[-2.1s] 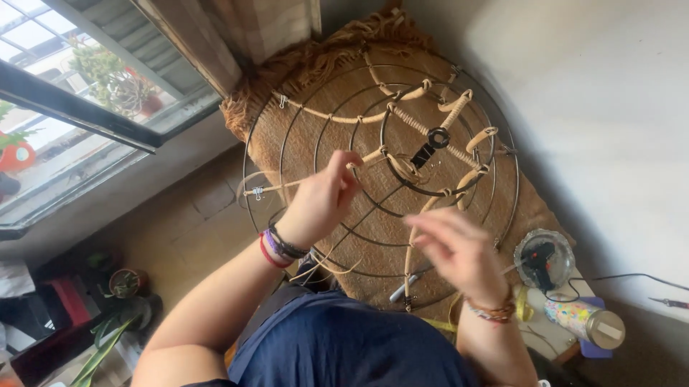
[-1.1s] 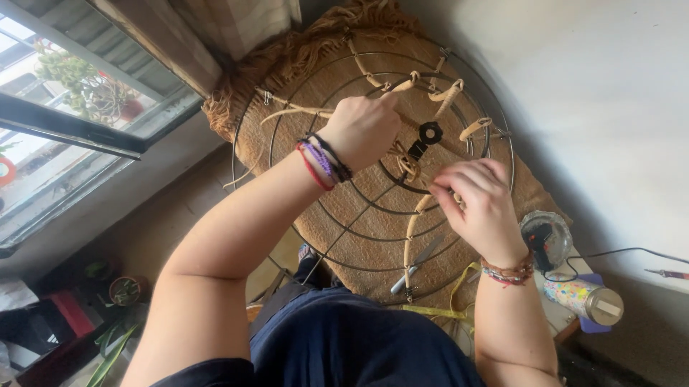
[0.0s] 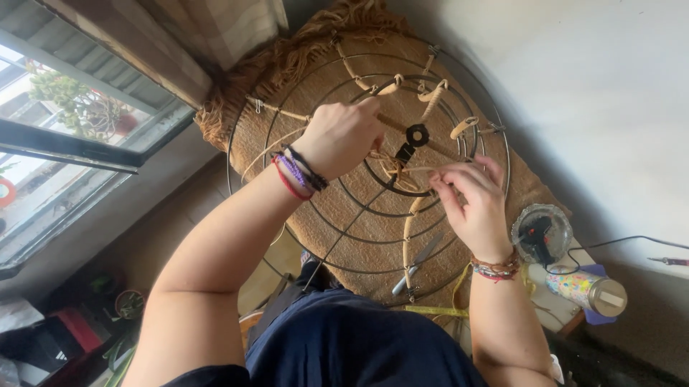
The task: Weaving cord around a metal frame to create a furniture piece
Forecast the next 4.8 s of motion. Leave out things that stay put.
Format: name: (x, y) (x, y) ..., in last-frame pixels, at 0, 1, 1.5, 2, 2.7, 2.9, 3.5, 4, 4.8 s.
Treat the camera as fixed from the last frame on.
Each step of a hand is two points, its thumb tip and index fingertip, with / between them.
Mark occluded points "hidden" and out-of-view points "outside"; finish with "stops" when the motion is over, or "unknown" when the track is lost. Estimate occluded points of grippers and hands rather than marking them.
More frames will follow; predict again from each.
long tan weaving cord: (407, 170) (413, 184) (431, 196) (454, 215) (441, 223) (448, 225) (408, 182) (394, 189) (383, 179)
left hand: (372, 138)/(367, 143) (338, 142)/(339, 140) (432, 275)/(416, 240) (388, 267)/(398, 259) (390, 289)/(380, 281) (379, 221)/(374, 205) (380, 169)/(381, 166) (366, 186)/(364, 186) (360, 164)/(355, 165)
right hand: (435, 179)/(435, 183) (456, 228)/(454, 216) (457, 248)/(441, 235) (463, 291)/(463, 286) (434, 181)/(424, 182) (432, 183)/(424, 182) (416, 189)/(420, 189) (420, 210)/(414, 210) (392, 221)/(378, 219)

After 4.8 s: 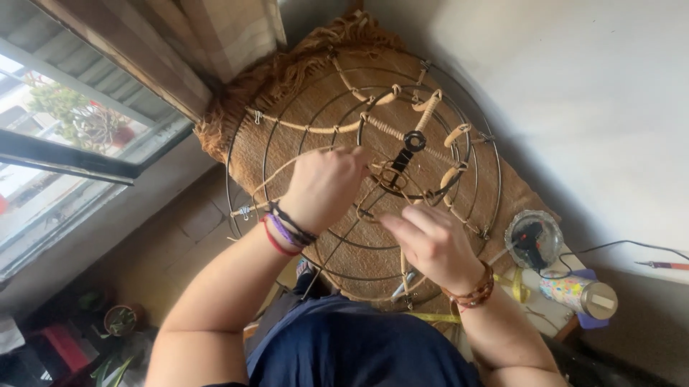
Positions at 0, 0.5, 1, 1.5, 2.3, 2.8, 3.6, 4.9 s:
long tan weaving cord: (385, 183) (406, 180) (428, 199) (421, 208) (390, 278) (393, 245) (405, 293) (410, 280)
left hand: (363, 169)/(358, 170) (359, 183)/(355, 182) (407, 242)/(393, 238) (381, 276)/(379, 272) (337, 263)/(341, 255) (307, 246)/(308, 250) (391, 298)/(396, 309) (389, 288)/(402, 273)
right hand: (395, 223)/(381, 221) (454, 198)/(431, 193) (441, 223)/(451, 209) (432, 268)/(430, 255) (441, 284)/(444, 281) (480, 242)/(490, 251) (412, 279)/(433, 281) (421, 275)/(447, 283)

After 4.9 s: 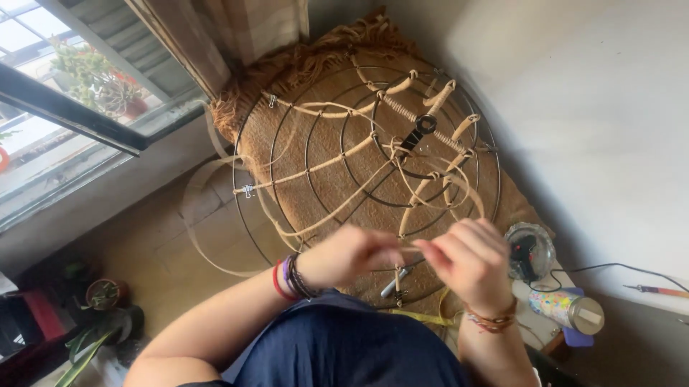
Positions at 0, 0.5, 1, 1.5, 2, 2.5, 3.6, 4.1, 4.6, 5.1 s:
long tan weaving cord: (409, 248) (408, 245) (398, 212) (394, 202) (366, 164) (410, 169) (382, 181) (386, 224) (430, 168) (436, 172)
left hand: (387, 255)/(401, 246) (381, 245)/(394, 240) (349, 216)/(351, 214) (323, 193)/(326, 198) (318, 204)/(320, 191) (385, 142)/(379, 140) (355, 177)/(352, 181) (364, 153)/(361, 134) (357, 143)/(353, 134) (369, 149)/(367, 148)
right hand: (422, 238)/(445, 252) (422, 239)/(448, 258) (438, 232)/(455, 244) (473, 230)/(488, 244) (461, 203)/(465, 190) (459, 161)/(448, 152) (405, 192)/(415, 199) (442, 191)/(450, 167) (505, 187)/(487, 180) (487, 187)/(475, 180)

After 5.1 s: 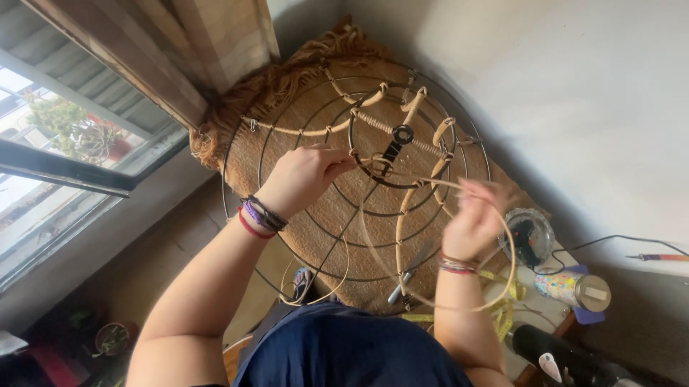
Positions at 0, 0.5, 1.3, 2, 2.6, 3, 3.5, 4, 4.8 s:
long tan weaving cord: (420, 180) (390, 177) (401, 177) (383, 190) (393, 176) (407, 183) (414, 175) (395, 183) (407, 179)
left hand: (350, 167)/(348, 166) (344, 167)/(338, 168) (343, 158)/(336, 160) (342, 157)/(337, 160) (350, 161)/(341, 165) (350, 159)/(337, 164) (339, 162)/(328, 167) (354, 168)/(348, 168) (345, 165)/(334, 170)
right hand: (472, 187)/(460, 181) (431, 182)/(422, 186) (467, 186)/(455, 184) (427, 181)/(417, 177) (440, 183)/(437, 181) (448, 190)/(438, 191) (473, 187)/(455, 188) (429, 175)/(423, 176) (474, 179)/(451, 186)

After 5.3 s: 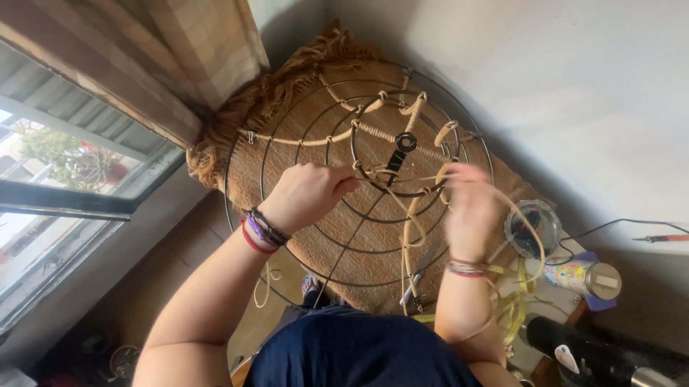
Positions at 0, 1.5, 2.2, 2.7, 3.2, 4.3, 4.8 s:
long tan weaving cord: (409, 181) (410, 189) (418, 190) (446, 180) (461, 180) (436, 175) (454, 179)
left hand: (357, 181)/(347, 186) (372, 186)/(360, 194) (363, 187)/(361, 195) (397, 238)/(392, 234) (385, 236)/(384, 234) (331, 185)/(331, 178) (351, 187)/(361, 185)
right hand: (476, 182)/(455, 177) (447, 186)/(435, 186) (456, 186)/(454, 172) (423, 226)/(430, 223) (425, 292)/(413, 307) (533, 161)/(545, 184) (539, 174)/(535, 193)

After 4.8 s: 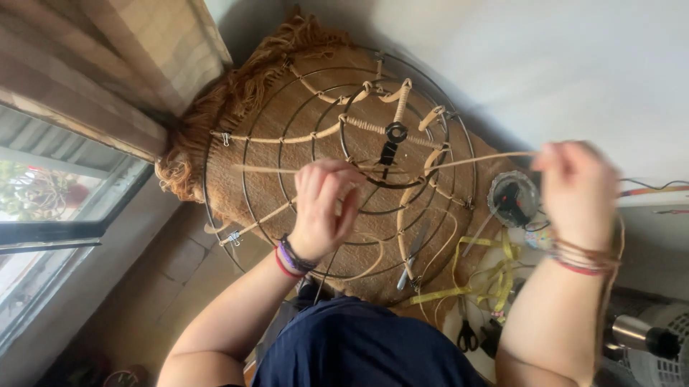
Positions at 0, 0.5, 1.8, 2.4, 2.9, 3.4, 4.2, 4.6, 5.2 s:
long tan weaving cord: (452, 163) (401, 173) (388, 176) (382, 233) (392, 166) (394, 165) (396, 187) (435, 190) (428, 216)
left hand: (351, 184)/(362, 182) (340, 167)/(347, 159) (434, 270)/(427, 276) (349, 203)/(351, 189) (374, 168)/(366, 168) (378, 169)/(371, 169) (411, 216)/(405, 199) (367, 201)/(357, 201) (334, 229)/(329, 228)
right hand: (532, 149)/(529, 168) (465, 164)/(469, 173) (460, 187)/(437, 201) (427, 263)/(421, 221) (415, 172)/(420, 165) (413, 171)/(413, 173) (400, 210)/(400, 210) (517, 181)/(514, 203) (530, 183)/(536, 210)

